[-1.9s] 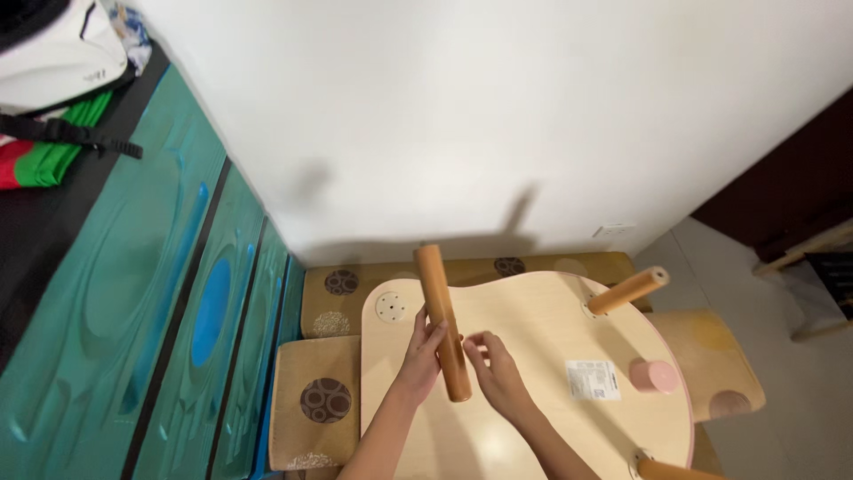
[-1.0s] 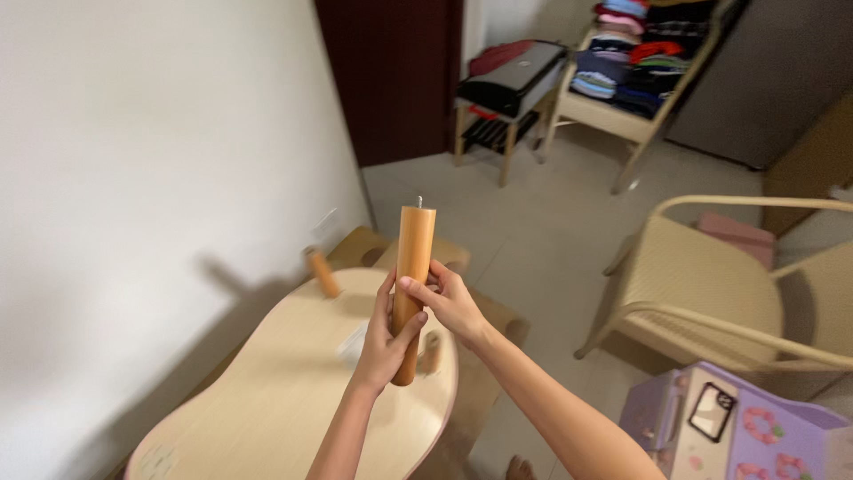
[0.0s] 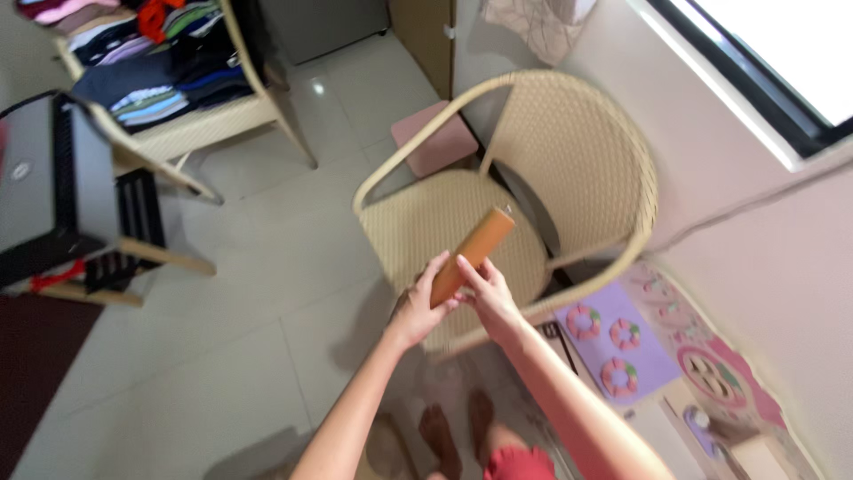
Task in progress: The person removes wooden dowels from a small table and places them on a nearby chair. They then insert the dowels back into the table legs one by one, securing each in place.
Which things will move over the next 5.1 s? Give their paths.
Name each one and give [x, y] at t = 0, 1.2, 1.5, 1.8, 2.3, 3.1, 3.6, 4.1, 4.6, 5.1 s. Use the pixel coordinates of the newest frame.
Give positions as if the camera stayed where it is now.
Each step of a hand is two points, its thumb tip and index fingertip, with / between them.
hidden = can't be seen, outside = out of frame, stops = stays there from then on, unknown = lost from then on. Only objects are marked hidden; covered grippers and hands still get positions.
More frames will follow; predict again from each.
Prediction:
wooden table leg: [468, 261] [440, 222] [432, 226] [432, 226] [432, 226] hidden hidden hidden hidden hidden
left hand: [455, 302]/[444, 255] [427, 256]/[432, 232] [440, 269]/[429, 240] [420, 325]/[398, 291] outside outside outside outside outside outside
right hand: [464, 262]/[458, 260] [449, 239]/[450, 255] [451, 252]/[455, 254] [434, 293]/[437, 286] outside outside outside outside outside outside

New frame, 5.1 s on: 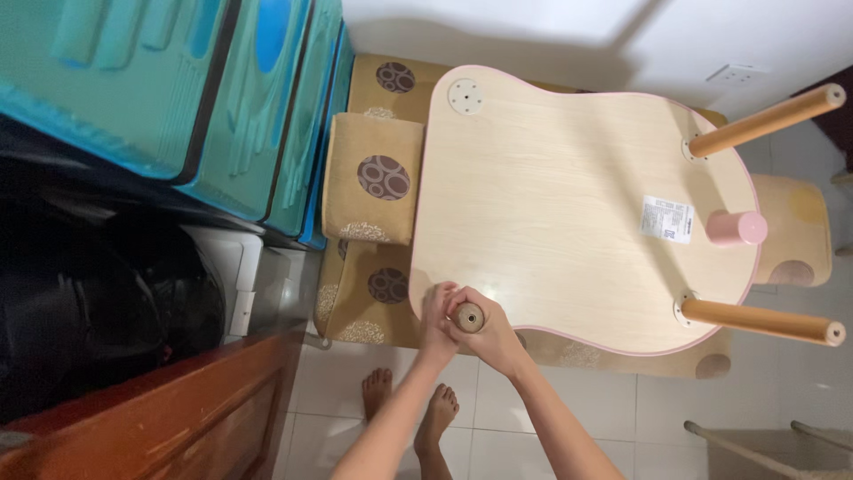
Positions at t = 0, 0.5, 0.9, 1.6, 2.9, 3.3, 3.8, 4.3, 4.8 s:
wooden table leg: [467, 316] [469, 300] [464, 296] [460, 284] [447, 302] [445, 295] stops
left hand: [457, 316]/[450, 291] [432, 311]/[424, 311] [429, 309]/[423, 309] [436, 305]/[412, 280] [435, 306]/[418, 281] [438, 302]/[426, 276] [442, 308]/[430, 275] stops
right hand: [443, 326]/[451, 313] [463, 315]/[488, 309] [462, 322]/[476, 299] [470, 309]/[465, 280] [460, 307]/[445, 281] [442, 288]/[455, 268] [439, 296]/[435, 265] [457, 296]/[432, 291] [438, 299]/[451, 281]

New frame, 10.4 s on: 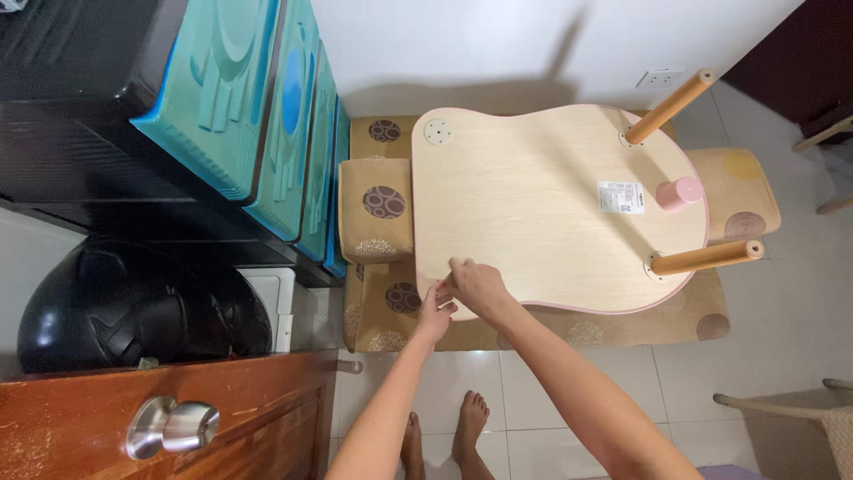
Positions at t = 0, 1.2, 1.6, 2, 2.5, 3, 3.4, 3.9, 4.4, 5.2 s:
wooden table leg: [449, 284] [448, 281] [448, 284] [448, 283] [447, 284] [459, 284] [455, 294] [462, 277] [455, 267] [452, 256]
left hand: [452, 306]/[442, 280] [452, 304]/[443, 281] [448, 306]/[442, 281] [449, 305]/[442, 280] [456, 302]/[441, 271] [461, 293]/[456, 276] [458, 315]/[440, 286] [458, 320]/[437, 314] [445, 311]/[429, 305] [447, 299]/[423, 280]
right hand: [441, 285]/[458, 270] [441, 293]/[464, 271] [459, 287]/[454, 271] [442, 284]/[462, 275] [456, 292]/[444, 290] [453, 284]/[472, 285] [451, 295]/[468, 286] [473, 298]/[470, 279] [447, 273]/[466, 258] [451, 261]/[464, 253]

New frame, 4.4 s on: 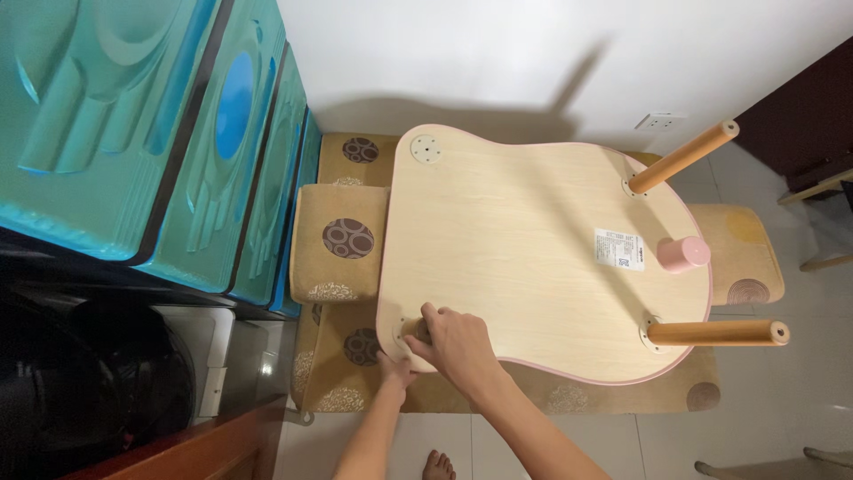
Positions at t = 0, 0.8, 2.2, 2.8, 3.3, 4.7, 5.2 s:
wooden table leg: [417, 332] [415, 316] [411, 348] stops
left hand: [409, 356]/[392, 347] [412, 346]/[386, 321] [426, 360]/[417, 333] [431, 359]/[420, 328] [428, 359]/[422, 332] [426, 358]/[417, 325] [425, 356]/[416, 325]
right hand: [407, 339]/[431, 321] [413, 322]/[429, 313] [411, 355]/[417, 338] [421, 365]/[407, 351] [403, 368]/[428, 347] [407, 362]/[428, 341] [423, 371]/[418, 374]

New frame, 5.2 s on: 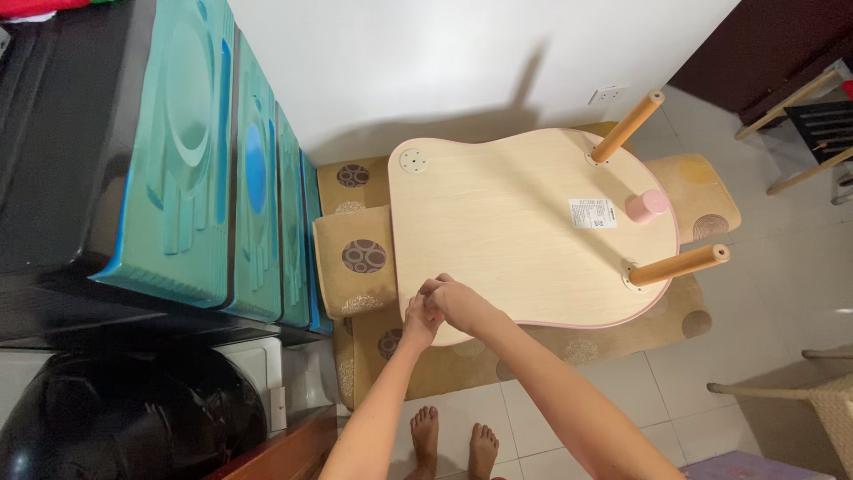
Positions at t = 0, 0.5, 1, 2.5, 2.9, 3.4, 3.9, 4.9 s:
right hand: [442, 315]/[438, 317] [425, 308]/[446, 291] [433, 312]/[425, 288] [428, 310]/[451, 292] [441, 315]/[432, 289] [441, 309]/[431, 298] [441, 311]/[431, 297] [430, 310]/[447, 293]

